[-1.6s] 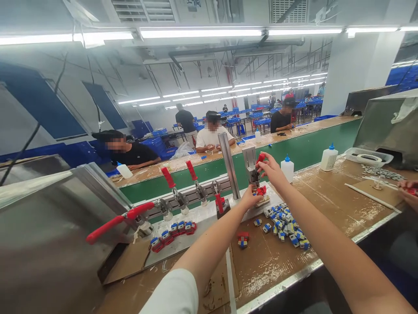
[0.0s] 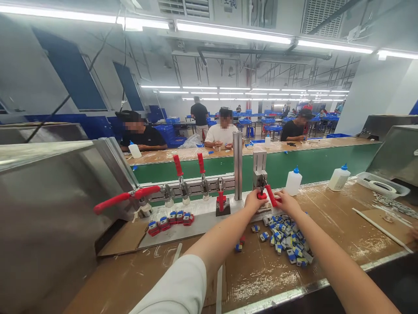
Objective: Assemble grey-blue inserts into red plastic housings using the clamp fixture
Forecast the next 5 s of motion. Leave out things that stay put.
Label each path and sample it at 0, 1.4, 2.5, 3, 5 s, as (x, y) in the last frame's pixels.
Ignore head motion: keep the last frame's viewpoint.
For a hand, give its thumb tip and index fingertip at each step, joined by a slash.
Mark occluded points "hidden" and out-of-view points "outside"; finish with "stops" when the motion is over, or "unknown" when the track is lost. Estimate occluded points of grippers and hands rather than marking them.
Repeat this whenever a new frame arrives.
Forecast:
right hand: (275, 197)/(274, 195) (266, 192)/(268, 201) (266, 195)/(268, 202) (264, 198)/(266, 200) unknown

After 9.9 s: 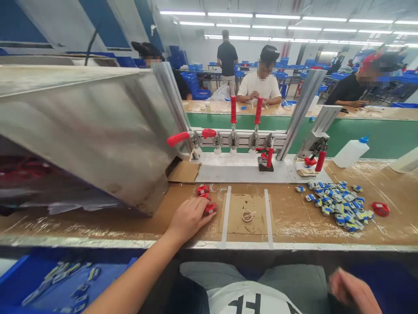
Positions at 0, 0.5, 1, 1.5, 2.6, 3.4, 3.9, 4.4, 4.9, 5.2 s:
red plastic housing: (210, 208) (204, 198) stops
thin wooden stick: (249, 215) (249, 215) (249, 215) hidden hidden (259, 194) (258, 182) stops
left hand: (214, 212)/(209, 206) (256, 185)/(254, 180) (249, 181)/(246, 184) (250, 174)/(247, 178) (256, 184)/(253, 179) (251, 191)/(254, 184) (253, 194)/(255, 188) stops

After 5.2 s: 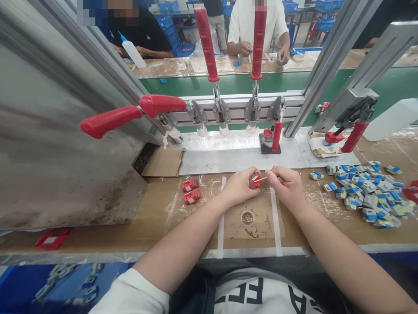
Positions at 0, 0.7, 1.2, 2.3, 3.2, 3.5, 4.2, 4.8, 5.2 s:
thin wooden stick: (262, 179) (267, 179) (266, 175) (244, 210) (264, 180) (264, 180) (263, 178) (264, 177) (256, 207)
right hand: (267, 172)/(276, 186) (261, 179)/(266, 189) (267, 173)/(273, 184) (247, 213)/(264, 218) (264, 175)/(275, 187) (263, 175)/(274, 187) (261, 175)/(268, 187) (263, 175)/(268, 185) (260, 196)/(273, 208)

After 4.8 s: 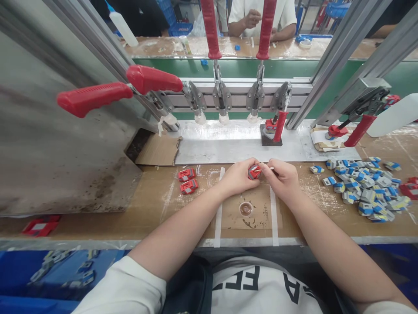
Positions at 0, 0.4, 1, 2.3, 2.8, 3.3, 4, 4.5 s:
red plastic housing: (255, 171) (251, 168) (245, 167) (245, 183) (241, 174) (260, 173) (267, 147) (260, 130)
thin wooden stick: (265, 169) (255, 198) (247, 209) stops
small toggle clamp with red handle: (280, 126) (280, 126) (280, 126) (280, 126) (280, 126) (280, 126) (286, 131) (309, 98)
grey-blue insert: hidden (320, 173) (319, 172) (239, 196) (242, 174) (250, 174) hidden hidden
left hand: (256, 181)/(257, 175) (253, 178)/(257, 170) (254, 174)/(255, 165) (256, 189)/(260, 179) (253, 177)/(252, 165) (266, 180)/(267, 162) (266, 156)/(265, 144) (263, 136)/(260, 130)
right hand: (263, 166)/(268, 178) (260, 188)/(272, 201) (308, 172)/(307, 169) (263, 189)/(249, 179) (257, 182)/(250, 164) (266, 167)/(264, 152) (295, 128)/(293, 130) (314, 119)/(326, 99)

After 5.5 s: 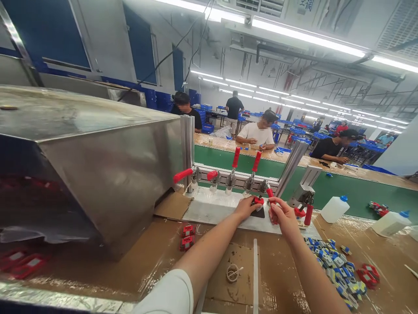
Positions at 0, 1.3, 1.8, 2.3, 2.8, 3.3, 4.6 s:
red plastic housing: (187, 242) (191, 243) (241, 233) (240, 238) stops
thin wooden stick: (235, 271) (241, 271) (237, 268) (251, 235) (251, 236) (250, 239) (250, 240)
small toggle clamp with red handle: (270, 194) (264, 204) stops
left hand: (261, 205)/(259, 199) (192, 251)/(192, 243) (246, 242)/(245, 232) (248, 249)/(245, 237) stops
right hand: (272, 204)/(268, 201) (251, 268)/(262, 278) (236, 266)/(248, 275) (257, 230)/(262, 244) (257, 233)/(261, 247) (253, 235)/(260, 249) (253, 235)/(259, 250)

